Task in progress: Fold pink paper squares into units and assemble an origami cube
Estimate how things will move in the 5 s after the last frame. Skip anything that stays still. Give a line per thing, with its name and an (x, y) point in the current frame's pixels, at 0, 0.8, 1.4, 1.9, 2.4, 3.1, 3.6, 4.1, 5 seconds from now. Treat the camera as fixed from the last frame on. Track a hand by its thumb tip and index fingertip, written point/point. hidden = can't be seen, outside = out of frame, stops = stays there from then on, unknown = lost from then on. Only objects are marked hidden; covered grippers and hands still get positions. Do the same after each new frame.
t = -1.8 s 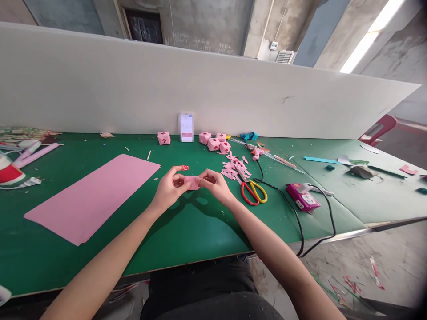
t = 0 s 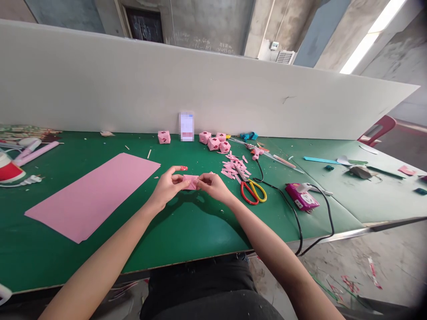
folded pink paper unit: (191, 181) (189, 180) (187, 178) (188, 179) (188, 181) (192, 182) (192, 182) (194, 182) (212, 172)
right hand: (192, 181)/(195, 187) (191, 182)/(196, 189) (193, 183)/(195, 187) (193, 182)/(194, 188) (191, 187)/(193, 191) (199, 182)/(200, 186) (195, 178)/(197, 184) (193, 179)/(198, 187) (218, 163)/(218, 167)

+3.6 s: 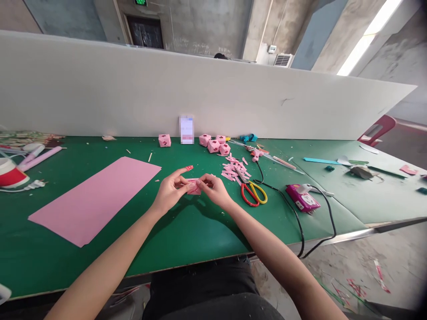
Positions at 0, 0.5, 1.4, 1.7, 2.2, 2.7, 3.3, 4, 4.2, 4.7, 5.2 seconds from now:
folded pink paper unit: (193, 184) (194, 184) (212, 174) (209, 180) (211, 178) (209, 182) stops
creased pink paper square: hidden hidden hidden hidden hidden (191, 178) (189, 176) (192, 162) (191, 163) stops
left hand: (196, 183)/(192, 167) (195, 183)/(189, 171) (190, 180)/(187, 170) (196, 188)/(191, 177) (188, 179)/(188, 172) (193, 180)/(192, 170) (193, 176)/(191, 167) (192, 164)/(189, 162) stops
right hand: (196, 181)/(197, 186) (193, 182)/(199, 189) (218, 165)/(218, 169) (213, 175)/(212, 175) (206, 177)/(203, 175) (201, 177)/(195, 176) (195, 175)/(194, 176) (195, 163)/(197, 166) (196, 160)/(198, 164) (196, 162)/(197, 167) (201, 155)/(198, 162)

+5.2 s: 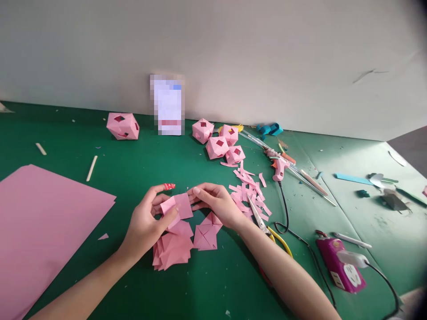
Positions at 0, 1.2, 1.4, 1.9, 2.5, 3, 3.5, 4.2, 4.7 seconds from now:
right hand: (195, 189)/(188, 194) (186, 210)/(188, 203) (184, 211)/(190, 204) (181, 212)/(188, 207) (185, 204)/(185, 202) (186, 203)/(186, 201) (184, 202)/(183, 201) (183, 200)/(184, 201) (183, 199)/(183, 201)

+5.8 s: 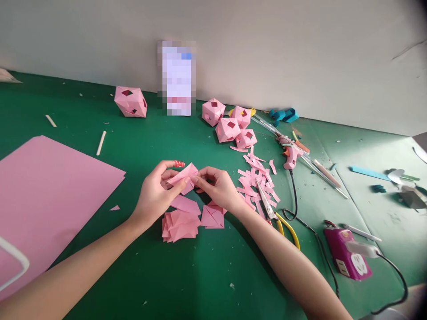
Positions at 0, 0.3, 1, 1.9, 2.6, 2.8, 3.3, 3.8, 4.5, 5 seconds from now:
right hand: (190, 177)/(193, 182) (190, 179)/(192, 187) (188, 184)/(193, 192) (193, 183)/(193, 180) (190, 193)/(198, 186) (189, 192)/(199, 187) (191, 183)/(195, 184) (189, 182)/(195, 184) (191, 181)/(194, 183) (193, 182)/(201, 188)

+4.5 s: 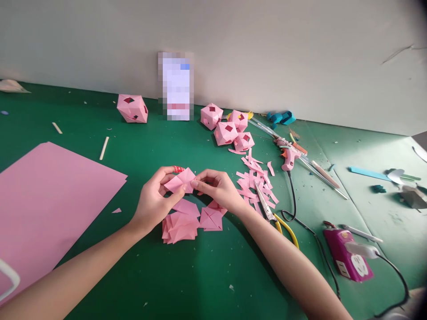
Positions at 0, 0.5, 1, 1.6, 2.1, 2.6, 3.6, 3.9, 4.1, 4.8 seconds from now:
right hand: (189, 184)/(193, 186) (192, 185)/(200, 190) (184, 190)/(191, 198) (189, 191)/(191, 196) (199, 171)/(198, 178) (192, 190)/(193, 191) (190, 188)/(200, 192) (189, 187)/(200, 192) (187, 187)/(198, 193) (199, 177)/(199, 181)

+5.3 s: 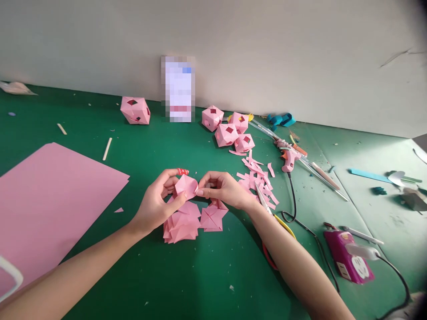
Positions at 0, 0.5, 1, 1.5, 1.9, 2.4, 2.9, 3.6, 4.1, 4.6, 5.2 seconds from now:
left hand: (189, 191)/(186, 174) (188, 190)/(184, 173) (190, 190)/(184, 173) (189, 187)/(181, 171) (190, 187)/(182, 172) (189, 187)/(181, 174) (187, 188)/(181, 175) (184, 186)/(179, 172) stops
right hand: (196, 195)/(200, 191) (192, 198)/(201, 195) (188, 197)/(201, 194) (192, 188)/(199, 192) (190, 189)/(201, 191) (190, 189)/(197, 190) (192, 188)/(199, 192) (186, 198)/(190, 200) (186, 194)/(192, 199) (186, 194)/(190, 198) (187, 189)/(193, 194)

